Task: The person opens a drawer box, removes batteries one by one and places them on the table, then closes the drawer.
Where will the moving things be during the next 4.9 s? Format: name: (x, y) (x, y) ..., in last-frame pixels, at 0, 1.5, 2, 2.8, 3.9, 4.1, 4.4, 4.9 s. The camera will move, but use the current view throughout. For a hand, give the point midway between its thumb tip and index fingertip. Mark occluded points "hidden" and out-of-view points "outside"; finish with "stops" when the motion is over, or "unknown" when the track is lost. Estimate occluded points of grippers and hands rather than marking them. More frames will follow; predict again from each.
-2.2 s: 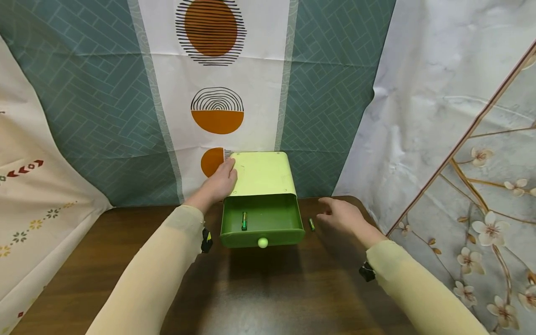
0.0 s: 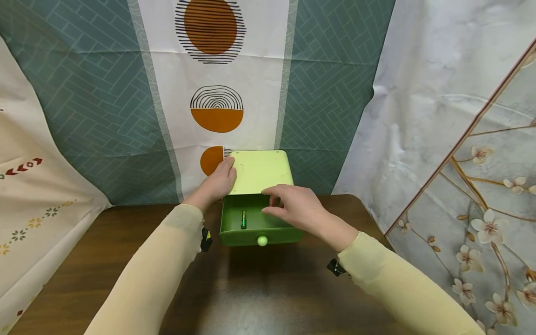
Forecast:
right hand: (260, 205) (242, 218) (242, 223) (243, 227) (244, 227) (244, 227) (244, 226) (247, 220)

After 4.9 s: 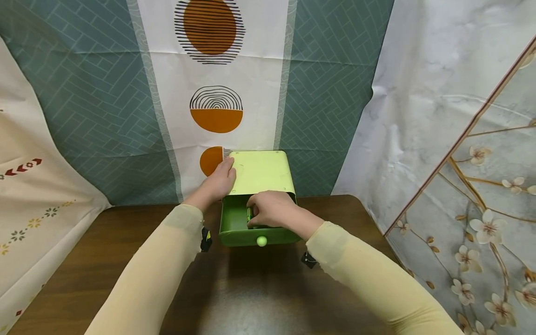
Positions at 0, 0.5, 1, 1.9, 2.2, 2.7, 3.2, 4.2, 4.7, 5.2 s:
green battery: (249, 216) (254, 214) (265, 206) (292, 200) (301, 199) (312, 201) (319, 203) (324, 213) (323, 216) (320, 220)
right hand: (247, 221) (252, 217) (260, 211) (288, 202) (298, 202) (309, 204) (316, 205) (322, 215) (321, 216) (319, 221)

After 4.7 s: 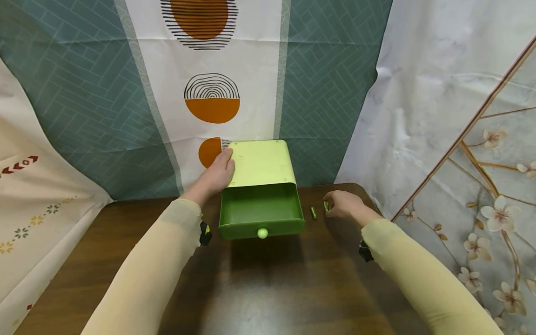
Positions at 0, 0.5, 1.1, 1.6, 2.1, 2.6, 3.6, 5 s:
green battery: (326, 207) (323, 211) (319, 212) stops
right hand: (324, 207) (321, 212) (318, 214) (316, 213) (316, 213) (315, 213) (320, 209) (301, 218)

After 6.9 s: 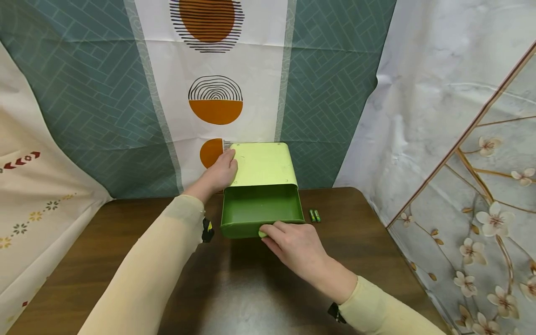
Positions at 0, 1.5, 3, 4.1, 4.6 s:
green drawer with round knob: (262, 212) (261, 200) (262, 192) stops
right hand: (260, 236) (258, 210) (258, 197) (258, 198) (267, 209)

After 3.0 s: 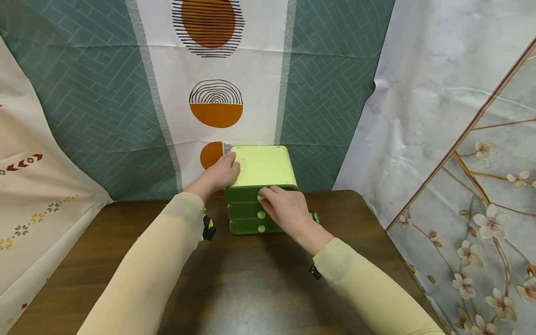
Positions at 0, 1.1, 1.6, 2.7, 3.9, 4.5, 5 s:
right hand: (258, 199) (258, 200) (267, 211) (263, 222) stops

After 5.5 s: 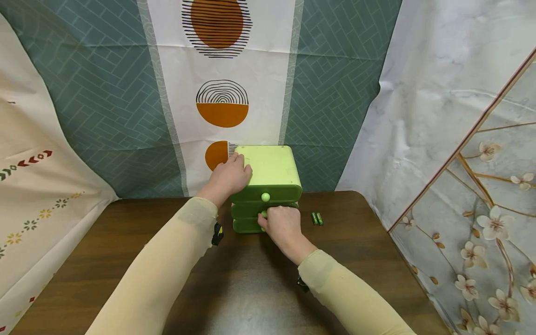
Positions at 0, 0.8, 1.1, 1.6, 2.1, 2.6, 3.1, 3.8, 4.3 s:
green drawer with round knob: (265, 211) (265, 211) (265, 212) (265, 212) (265, 212) (266, 216) (267, 220) (266, 224) (267, 227)
right hand: (265, 221) (265, 220) (264, 221) (265, 221) (264, 222) (266, 228) (267, 236) (269, 245) (269, 251)

